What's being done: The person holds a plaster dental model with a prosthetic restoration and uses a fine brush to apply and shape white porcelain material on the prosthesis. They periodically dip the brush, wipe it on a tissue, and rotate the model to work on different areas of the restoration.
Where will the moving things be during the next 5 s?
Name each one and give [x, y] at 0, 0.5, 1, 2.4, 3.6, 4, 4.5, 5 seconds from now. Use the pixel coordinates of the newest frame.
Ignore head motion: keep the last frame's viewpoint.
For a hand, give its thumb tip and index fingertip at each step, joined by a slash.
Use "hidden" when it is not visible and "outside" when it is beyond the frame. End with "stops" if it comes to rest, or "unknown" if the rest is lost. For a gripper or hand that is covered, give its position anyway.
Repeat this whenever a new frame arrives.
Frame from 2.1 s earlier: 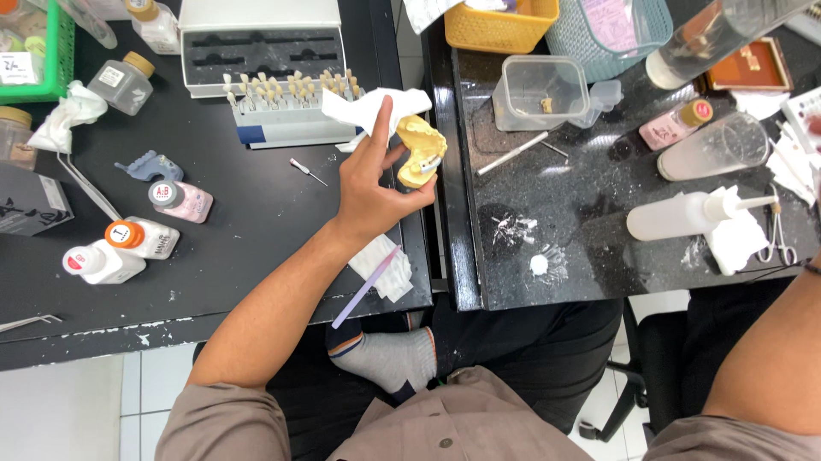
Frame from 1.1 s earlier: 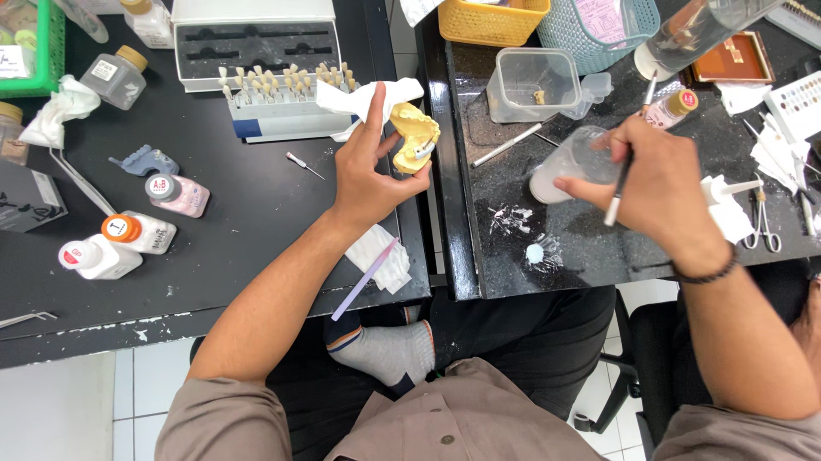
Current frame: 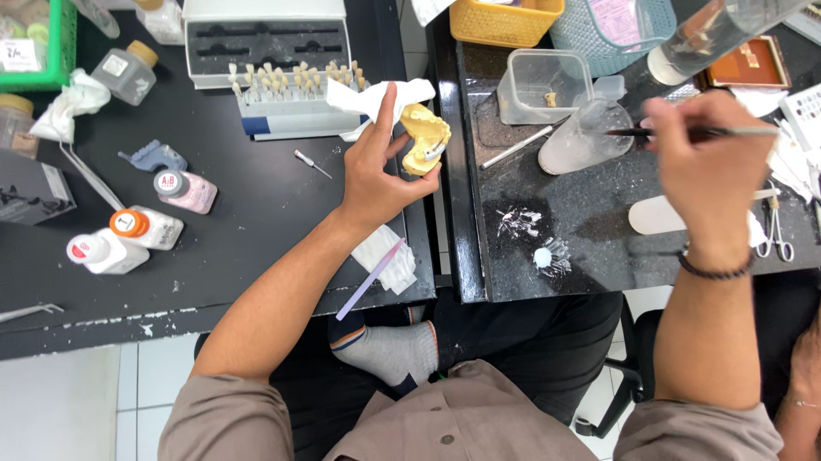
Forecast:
yellow plaster dental model: [426, 138] [412, 126] [407, 123] [439, 155] stops
fine black brush with white ends: [693, 132] [488, 292] [416, 301] [530, 218] stops
folded white tissue: [377, 100] [362, 96] [356, 96] [421, 131] [410, 124] [411, 123] [425, 132] [426, 131]
left hand: [432, 162]/[390, 82] [423, 150]/[367, 74] [422, 146]/[363, 71] [448, 181]/[413, 108] [455, 185]/[404, 100] [454, 185]/[404, 101] [450, 188]/[412, 106] [448, 187]/[414, 106]
right hand: [654, 110]/[667, 127] [496, 294]/[493, 291] [410, 302]/[407, 284] [475, 179]/[493, 174] [480, 177]/[494, 177] [478, 177]/[493, 178] [486, 175]/[499, 174] [482, 180]/[496, 176]

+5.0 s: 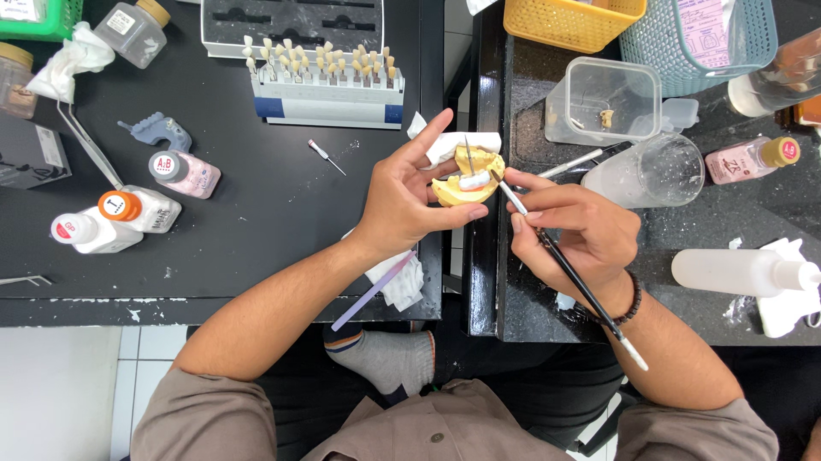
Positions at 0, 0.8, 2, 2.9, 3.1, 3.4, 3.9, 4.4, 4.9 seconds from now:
yellow plaster dental model: [470, 175] [451, 136] [444, 164] [456, 192] [455, 192] [454, 192] [455, 193] [454, 193] [460, 200]
fine black brush with white ends: [570, 270] [674, 228] [606, 231] [589, 276] [579, 285] [572, 287] [577, 285] [579, 288] [678, 263]
folded white tissue: [458, 142] [455, 167] [455, 193] [421, 147] [418, 147] [419, 147] [420, 148] [418, 148] [432, 156]
left hand: [474, 209]/[449, 110] [443, 146]/[448, 106] [474, 216]/[481, 143] [475, 215]/[474, 172] [477, 206]/[474, 173] [479, 203]/[472, 172] [477, 206]/[472, 172] [481, 208]/[473, 174] [480, 241]/[483, 190]
right hand: [515, 212]/[533, 213] [653, 189]/[634, 166] [533, 190]/[548, 185] [490, 229]/[504, 229] [488, 233]/[500, 232] [484, 234]/[497, 232] [486, 232]/[496, 233] [485, 236]/[497, 237] [586, 214]/[602, 209]

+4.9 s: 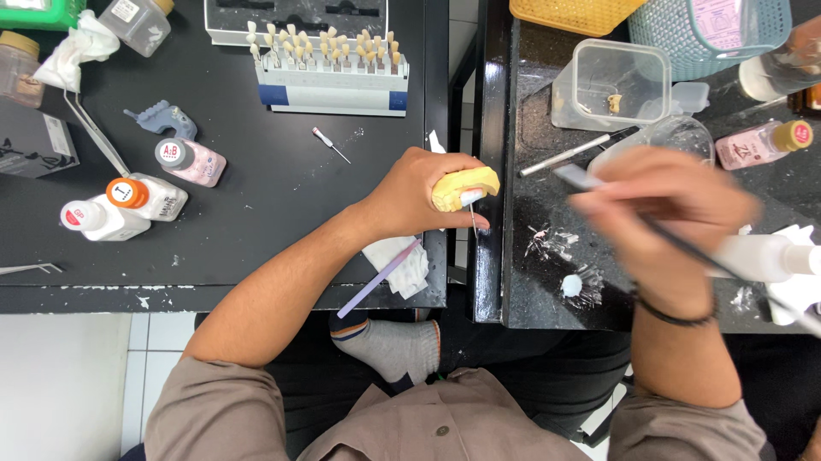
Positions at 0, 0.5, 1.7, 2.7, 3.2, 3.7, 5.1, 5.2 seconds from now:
yellow plaster dental model: [464, 187] [447, 146] [405, 94] [448, 167] stops
fine black brush with white ends: [686, 246] [805, 165] [426, 312] [601, 259] [596, 250] [594, 250] [594, 258] [599, 259]
folded white tissue: [436, 142] [445, 187] [429, 133] [483, 144] [482, 138] stops
left hand: [485, 228]/[488, 176] [482, 195]/[469, 140] [456, 126]/[433, 87] [480, 200]/[479, 154] [478, 196]/[477, 148] stops
right hand: [593, 198]/[609, 193] [734, 141]/[722, 168] [410, 295]/[412, 289] [502, 192]/[521, 202] [499, 182]/[515, 199] [497, 181]/[513, 199] [497, 185]/[513, 204] [498, 188]/[512, 207]

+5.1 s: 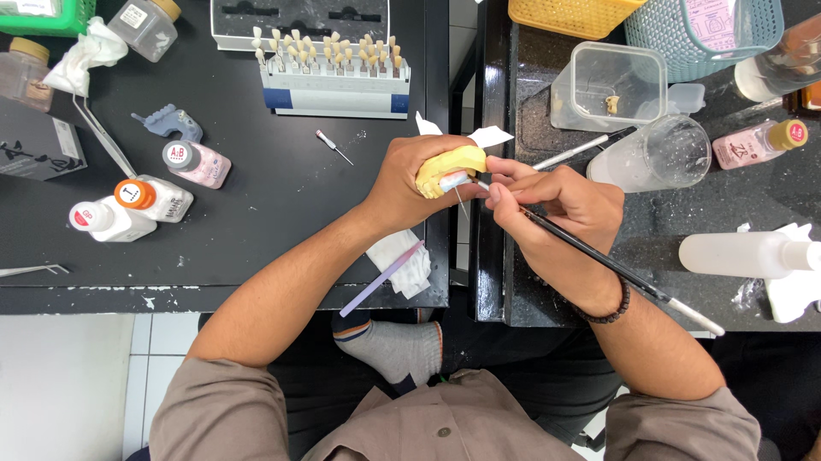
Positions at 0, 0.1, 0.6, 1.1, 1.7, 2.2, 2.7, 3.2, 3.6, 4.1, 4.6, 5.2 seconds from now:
yellow plaster dental model: [450, 170] [451, 170] [456, 170] [456, 171] [459, 175] [457, 168] [456, 168] [456, 165] [439, 131] [388, 96] [375, 88] [381, 91]
fine black brush with white ends: [594, 254] [599, 254] [592, 240] [581, 256] [588, 252] [557, 271] [551, 276] [573, 270] [795, 178] [680, 298] [398, 287] [412, 309]
folded white tissue: [485, 136] [485, 135] [421, 130] [436, 132] [433, 142] [455, 215] [455, 215] [457, 215] [458, 164] [419, 134] [407, 128] [411, 130]
left hand: [480, 192]/[478, 150] [479, 192]/[478, 149] [480, 184]/[478, 144] [478, 177]/[473, 145] [487, 208]/[488, 166] [483, 202]/[483, 157] [486, 203]/[483, 159] [486, 199]/[483, 155] [477, 203]/[463, 107] [318, 89]/[400, 58] [311, 73]/[385, 41] [330, 73]/[392, 50]
right hand: [498, 183]/[514, 202] [499, 186]/[513, 204] [492, 195]/[510, 196] [482, 201]/[499, 207] [502, 194]/[520, 199] [489, 205]/[505, 209] [482, 211]/[501, 210] [512, 198]/[528, 195] [795, 144]/[774, 155] [646, 259]/[632, 258] [401, 292]/[390, 263] [398, 299]/[405, 293]

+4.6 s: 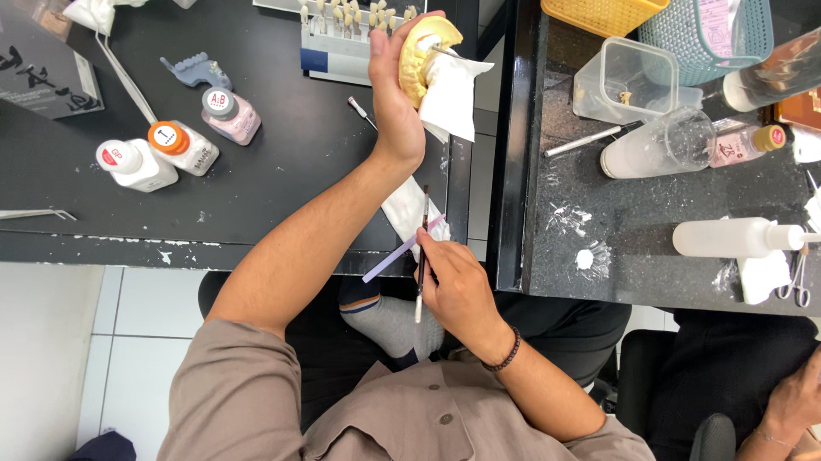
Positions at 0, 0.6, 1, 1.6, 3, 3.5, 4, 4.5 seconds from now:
yellow plaster dental model: [426, 54] [430, 58] [438, 62] [440, 62] [484, 128] [499, 120] [491, 124] [491, 135]
fine black brush with white ends: [422, 255] [436, 276] [456, 293] [449, 295] [604, 195] [642, 192] [580, 175] [566, 180]
folded white tissue: [452, 96] [453, 100] [457, 104] [459, 106] [489, 186] [521, 149] [480, 73] [487, 80]
left hand: [368, 31]/[441, 9] [385, 33]/[444, 19] [394, 40]/[454, 21] [401, 43]/[460, 25] [459, 79]/[522, 114] [477, 121]/[506, 87] [508, 155]/[469, 108] [506, 166]/[476, 97]
right hand: [423, 261]/[418, 230] [422, 267]/[431, 260] [437, 275]/[444, 268] [448, 298]/[440, 278] [547, 151]/[565, 135] [597, 134]/[609, 127] [518, 159]/[548, 114] [505, 162]/[530, 123]

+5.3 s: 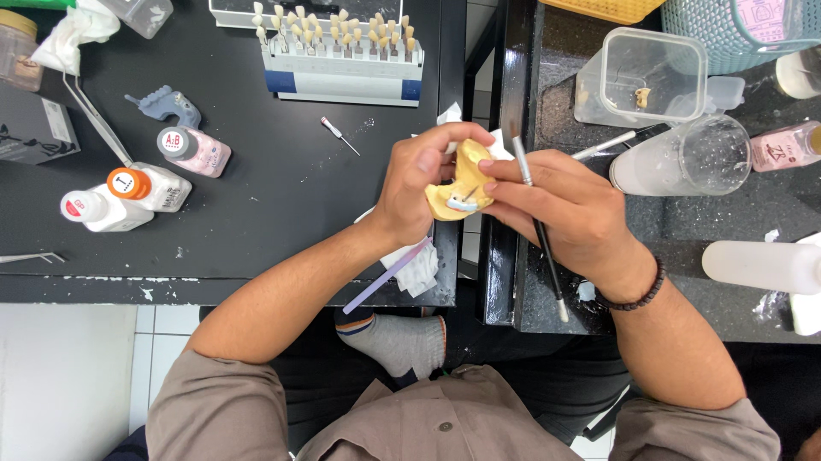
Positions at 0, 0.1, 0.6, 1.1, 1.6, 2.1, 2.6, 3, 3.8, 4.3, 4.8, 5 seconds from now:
yellow plaster dental model: [462, 183] [454, 173] [452, 168] [450, 168] [449, 168] [447, 169] [450, 165] [453, 162] [440, 150] stops
fine black brush with white ends: [540, 224] [562, 223] [616, 267] [572, 255] [564, 275] [560, 291] [561, 285] [569, 258] [753, 358] [729, 354] [725, 349] [726, 347]
folded white tissue: [481, 138] [474, 134] [471, 135] [472, 138] [463, 133] [415, 106] [467, 132] [471, 139] [464, 126] stops
left hand: [428, 150]/[485, 139] [405, 142]/[472, 128] [390, 125]/[465, 124] [389, 122]/[466, 124] [391, 135]/[454, 121] [407, 173]/[443, 115] [415, 126]/[459, 117] [407, 113]/[459, 126] [390, 106]/[447, 107] stops
right hand: [487, 212]/[498, 183] [501, 206]/[519, 175] [536, 211]/[531, 199] [508, 199]/[514, 190] [493, 212]/[507, 213] [480, 228]/[502, 224] [483, 222]/[498, 221] [491, 197]/[503, 197] [661, 299]/[679, 320] [636, 302]/[653, 317] stops

